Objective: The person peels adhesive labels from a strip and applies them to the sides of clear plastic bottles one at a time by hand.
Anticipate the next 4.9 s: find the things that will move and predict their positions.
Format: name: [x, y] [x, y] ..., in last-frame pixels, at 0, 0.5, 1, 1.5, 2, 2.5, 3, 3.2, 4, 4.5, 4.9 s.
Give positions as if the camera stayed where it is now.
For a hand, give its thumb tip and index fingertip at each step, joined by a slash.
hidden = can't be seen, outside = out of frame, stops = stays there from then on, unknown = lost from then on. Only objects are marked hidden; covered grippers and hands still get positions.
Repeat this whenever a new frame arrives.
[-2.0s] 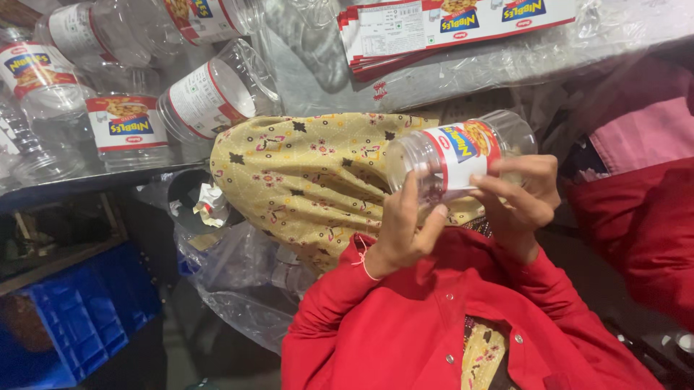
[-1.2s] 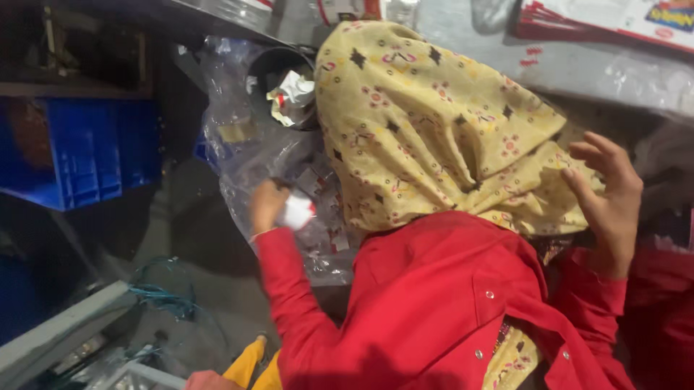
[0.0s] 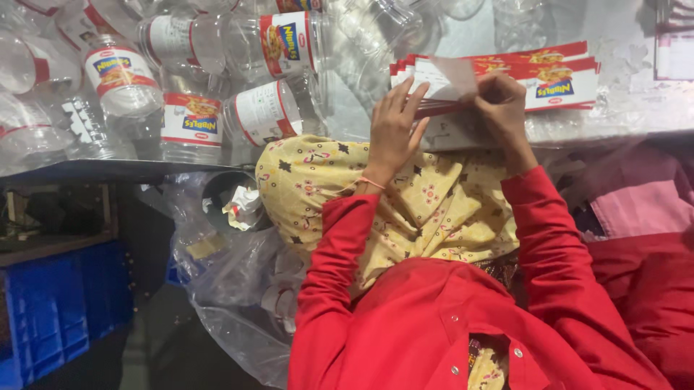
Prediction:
red and white Nibbles label: [477, 82] [432, 162] [418, 182] [425, 180] [422, 191] [416, 190] [418, 193] [421, 193] [447, 181] [467, 173] [466, 180]
white backing paper strip: hidden hidden hidden hidden hidden [490, 212] [487, 219] [498, 223] [480, 214] [548, 184] [599, 162]
left hand: [426, 117]/[422, 82] [459, 172]/[459, 158] [471, 217]/[476, 207] [480, 222]/[482, 214] [480, 227]/[484, 219] [481, 228]/[484, 223] [480, 229]/[485, 228] [478, 231]/[485, 228] [465, 234]/[472, 213] [468, 216]/[466, 205] [456, 214]/[461, 203]
right hand: [465, 87]/[471, 81] [485, 186]/[520, 163] [484, 192]/[473, 198] [483, 218]/[484, 206] [487, 223]/[491, 222] [481, 228]/[496, 227] [484, 231]/[494, 228] [512, 223]/[525, 225] [470, 241]/[497, 204] [475, 219]/[479, 213] [594, 162]/[591, 165]

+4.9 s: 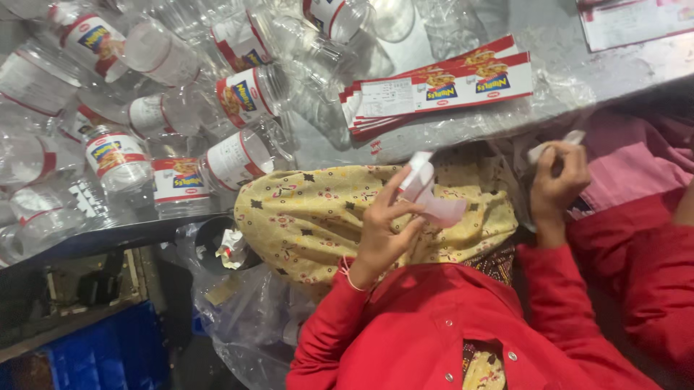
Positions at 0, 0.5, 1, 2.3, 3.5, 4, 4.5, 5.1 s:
clear plastic jar: hidden hidden hidden [450, 290] [426, 201] [258, 342] [302, 319] hidden
red and white Nibbles label: [423, 190] [453, 189] [492, 176] [463, 296] [425, 203] [276, 340] hidden hidden
red and white Nibbles label: [445, 89] [445, 89] [445, 89] [445, 89] [445, 89] [445, 89] [439, 95] [404, 202]
left hand: [423, 222]/[424, 211] [433, 228]/[444, 221] [304, 23]/[275, 5] [430, 294]/[433, 266] [419, 240]/[399, 211] [269, 338]/[254, 326] [300, 296]/[289, 290] [409, 201]/[410, 189]
right hand: [551, 148]/[549, 151] [472, 210]/[473, 170] [520, 174]/[521, 168] [482, 263]/[482, 219] [434, 233]/[457, 211] [406, 134]/[410, 100] [413, 110]/[413, 97] [430, 222]/[429, 211]

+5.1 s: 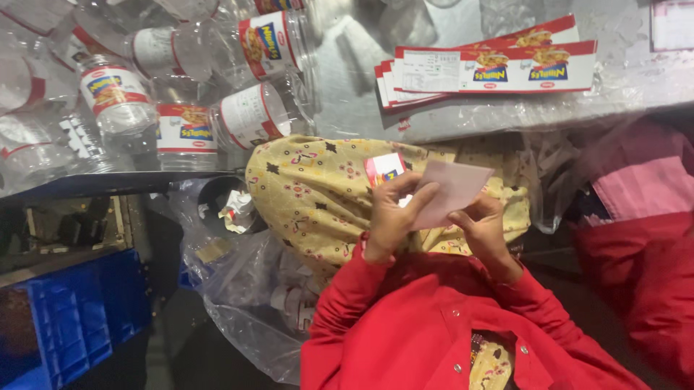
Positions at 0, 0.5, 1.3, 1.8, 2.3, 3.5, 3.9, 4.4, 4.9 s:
clear plastic jar: hidden hidden hidden hidden hidden hidden [456, 264] [467, 274] [499, 284]
red and white Nibbles label: [434, 186] [399, 201] [382, 184] [445, 181] [453, 182] [600, 198] [622, 300] [486, 273] [497, 264]
white backing paper strip: hidden [466, 207] [477, 221] [483, 230] [551, 169] hidden hidden hidden hidden
left hand: [437, 185]/[439, 173] [451, 228]/[451, 216] [384, 215]/[319, 172] [450, 237]/[450, 223] [451, 232]/[457, 221] outside [443, 249]/[442, 225] [452, 275]/[450, 251] [445, 263]/[463, 233]
right hand: [449, 210]/[450, 198] [455, 219]/[461, 215] [453, 208]/[471, 178] [456, 224]/[459, 214] [554, 173]/[554, 179] [575, 197]/[585, 189] [494, 243]/[505, 213] [497, 262]/[512, 223] [468, 241]/[475, 205]

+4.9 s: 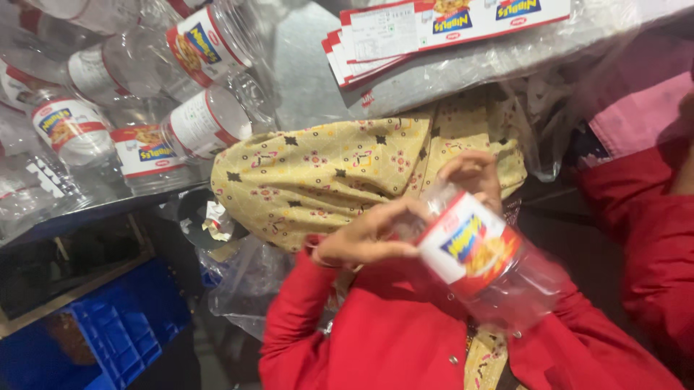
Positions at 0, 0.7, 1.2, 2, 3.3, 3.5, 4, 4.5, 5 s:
clear plastic jar: [483, 258] [439, 157] [480, 201] [414, 125] [303, 278] hidden hidden hidden hidden
red and white Nibbles label: [470, 245] [436, 158] [480, 195] [408, 138] hidden hidden hidden hidden hidden
red and white Nibbles label: [455, 22] [455, 22] [455, 22] [455, 22] [443, 18] [447, 18] [441, 10] outside [461, 151]
stack of Nibbles labels: [447, 27] [447, 27] [447, 27] [447, 27] [447, 27] [447, 27] [447, 27] [426, 10] [394, 22]
left hand: [418, 249]/[433, 213] [407, 198]/[401, 166] [437, 246]/[428, 194] [377, 171]/[366, 134] [294, 264]/[283, 266] [315, 248]/[298, 245] [261, 256]/[254, 250] [416, 67]/outside [447, 144]/[444, 122]
right hand: [450, 212]/[453, 171] [450, 190]/[467, 187] [489, 156]/[512, 133] [438, 185]/[440, 179] [402, 58]/[385, 45] [423, 51]/[405, 19] [440, 30]/[430, 13] [455, 43]/[461, 36] [457, 192]/[464, 165]

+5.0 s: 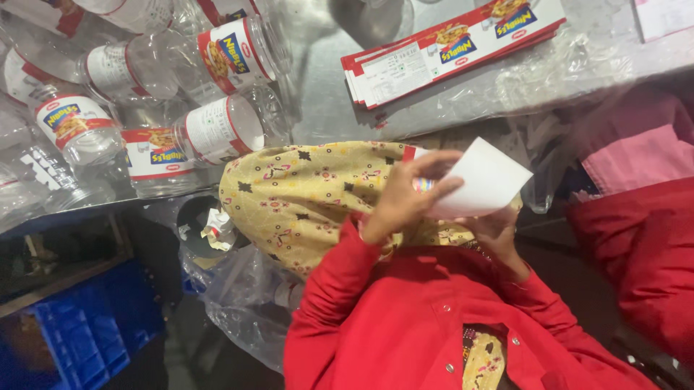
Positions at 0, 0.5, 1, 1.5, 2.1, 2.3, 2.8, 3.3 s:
red and white Nibbles label: [466, 182] [418, 196] [411, 198] [429, 244] [436, 190] [434, 184] [422, 186] [435, 183]
white backing paper strip: hidden [460, 222] [465, 238] [474, 236] [487, 233] [515, 212] [575, 167] hidden
left hand: [454, 175]/[452, 154] [455, 239]/[461, 228] [445, 238]/[451, 231] [398, 270]/[409, 269] [437, 250]/[439, 236] [441, 235]/[438, 225] [419, 238]/[433, 227] [426, 234]/[441, 228]
right hand: [457, 220]/[465, 195] [475, 231]/[476, 220] [481, 211]/[477, 224] [442, 215]/[445, 206] [449, 236]/[456, 220] [446, 232]/[449, 223] [598, 162]/[565, 150] [565, 141]/[563, 132]

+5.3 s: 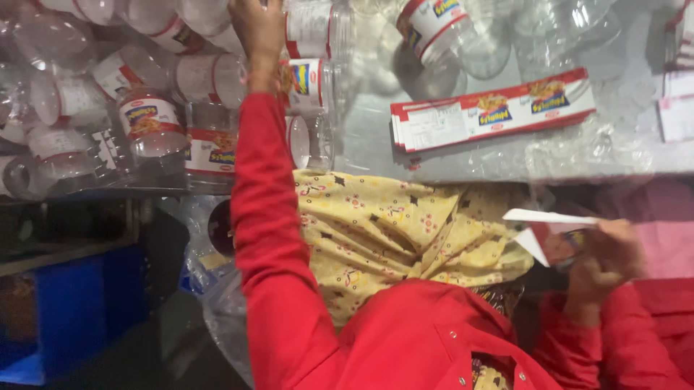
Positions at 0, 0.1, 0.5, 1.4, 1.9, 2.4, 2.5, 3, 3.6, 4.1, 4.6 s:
clear plastic jar: hidden [274, 40] [447, 308] [477, 333] [476, 220] [444, 240] [427, 249] [288, 309] hidden hidden hidden
red and white Nibbles label: [553, 233] [592, 250] [598, 359] [474, 324] [472, 223] [458, 238] [444, 248] hidden hidden hidden hidden
red and white Nibbles label: [493, 112] [493, 112] [493, 112] [493, 112] [493, 112] [493, 112] [493, 112] [493, 112] [493, 112] [473, 92] [422, 197]
right hand: [587, 223]/[594, 218] [579, 224]/[591, 216] [491, 297]/[505, 263] [482, 276]/[472, 235] [481, 267]/[492, 263] [461, 265]/[504, 227] [466, 258]/[499, 215] [480, 214]/[484, 200] [434, 150]/[442, 132] [457, 108]/[464, 98] [463, 213]/[485, 198]

